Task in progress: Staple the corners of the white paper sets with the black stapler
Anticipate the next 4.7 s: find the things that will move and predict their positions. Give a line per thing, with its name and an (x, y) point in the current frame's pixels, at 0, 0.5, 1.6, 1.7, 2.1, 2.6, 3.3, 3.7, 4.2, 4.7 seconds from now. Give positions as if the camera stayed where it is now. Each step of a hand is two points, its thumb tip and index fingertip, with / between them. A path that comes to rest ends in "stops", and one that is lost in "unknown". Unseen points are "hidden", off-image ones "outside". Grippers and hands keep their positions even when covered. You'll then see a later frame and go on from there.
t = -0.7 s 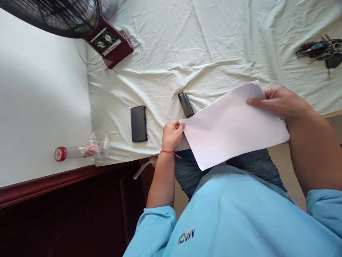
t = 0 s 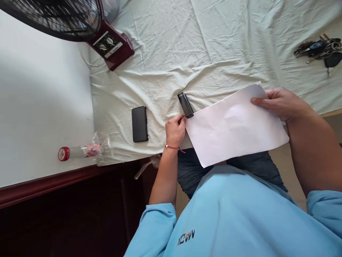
stack of white paper sheets: (234, 126) (233, 124) (236, 131) (235, 130) (223, 114) (216, 112) (215, 107) (215, 102) (217, 101) (218, 103)
black stapler: (185, 105) (185, 105) (183, 99) (182, 98) (180, 90) hidden hidden hidden hidden hidden
left hand: (185, 118)/(189, 119) (185, 116)/(187, 116) (184, 109)/(185, 102) (181, 109)/(179, 101) (184, 122)/(181, 123) (182, 123)/(179, 126) (181, 123)/(180, 131) (182, 124)/(182, 124) (181, 124)/(181, 123) (175, 122)/(174, 125)
right hand: (251, 101)/(249, 105) (257, 93)/(258, 99) (262, 100)/(260, 104) (264, 99)/(261, 103) (259, 83)/(255, 86) (252, 85)/(252, 92) (255, 83)/(255, 91) (258, 82)/(252, 86) (258, 82)/(253, 82) (258, 82)/(252, 83)

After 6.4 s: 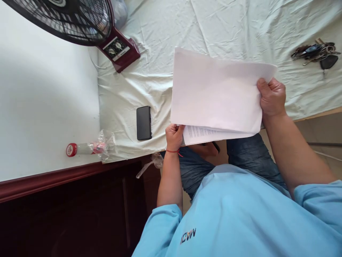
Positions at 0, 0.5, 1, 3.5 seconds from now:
stack of white paper sheets: (219, 96) (216, 108) (228, 79) (222, 86)
left hand: (185, 122)/(184, 126) (178, 115)/(181, 115) unknown
right hand: (260, 80)/(254, 79) (252, 86)/(245, 83) (285, 51)/(278, 39) (242, 86)/(250, 86)

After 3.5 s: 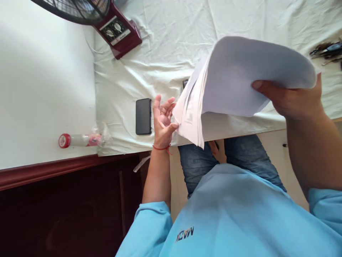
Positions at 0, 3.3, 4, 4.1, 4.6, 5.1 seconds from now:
stack of white paper sheets: (235, 82) (235, 121) (240, 121) (240, 121) (237, 117) (237, 119)
black stapler: (185, 84) (185, 84) (185, 84) (185, 84) (185, 84) (189, 93)
left hand: (175, 126)/(162, 95) (183, 105)/(182, 107) (186, 110)/(190, 111) (186, 110)/(189, 112) (186, 104)/(187, 103) (183, 107)/(191, 98)

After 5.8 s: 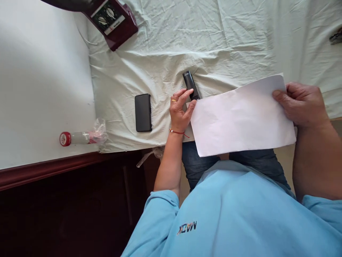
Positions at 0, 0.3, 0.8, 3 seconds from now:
stack of white paper sheets: (242, 119) (239, 121) (245, 116) (233, 102)
left hand: (195, 102)/(192, 91) (195, 100)/(192, 90) (190, 110)/(183, 102) (185, 117)/(185, 113)
right hand: (276, 92)/(277, 100) (272, 95)/(273, 101) (292, 90)/(284, 90) unknown

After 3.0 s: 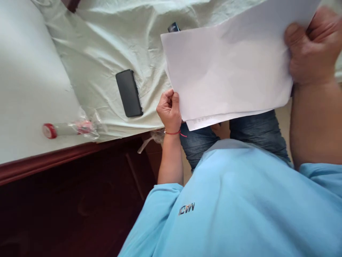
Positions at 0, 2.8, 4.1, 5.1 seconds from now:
stack of white paper sheets: (232, 68) (237, 15) (252, 77) (249, 96)
left hand: (176, 94)/(176, 89) (174, 75)/(175, 75) (181, 83)/(180, 83) (191, 97)/(190, 83)

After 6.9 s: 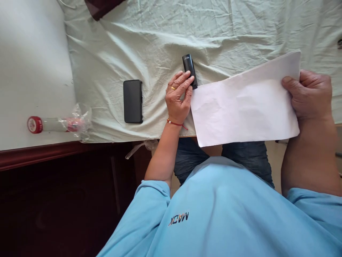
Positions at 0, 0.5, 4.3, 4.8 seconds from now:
stack of white paper sheets: (247, 106) (247, 108) (232, 107) (230, 107)
right hand: (285, 80)/(279, 83) (284, 84)/(277, 87) (288, 85)/(280, 91) (286, 86)/(281, 91)

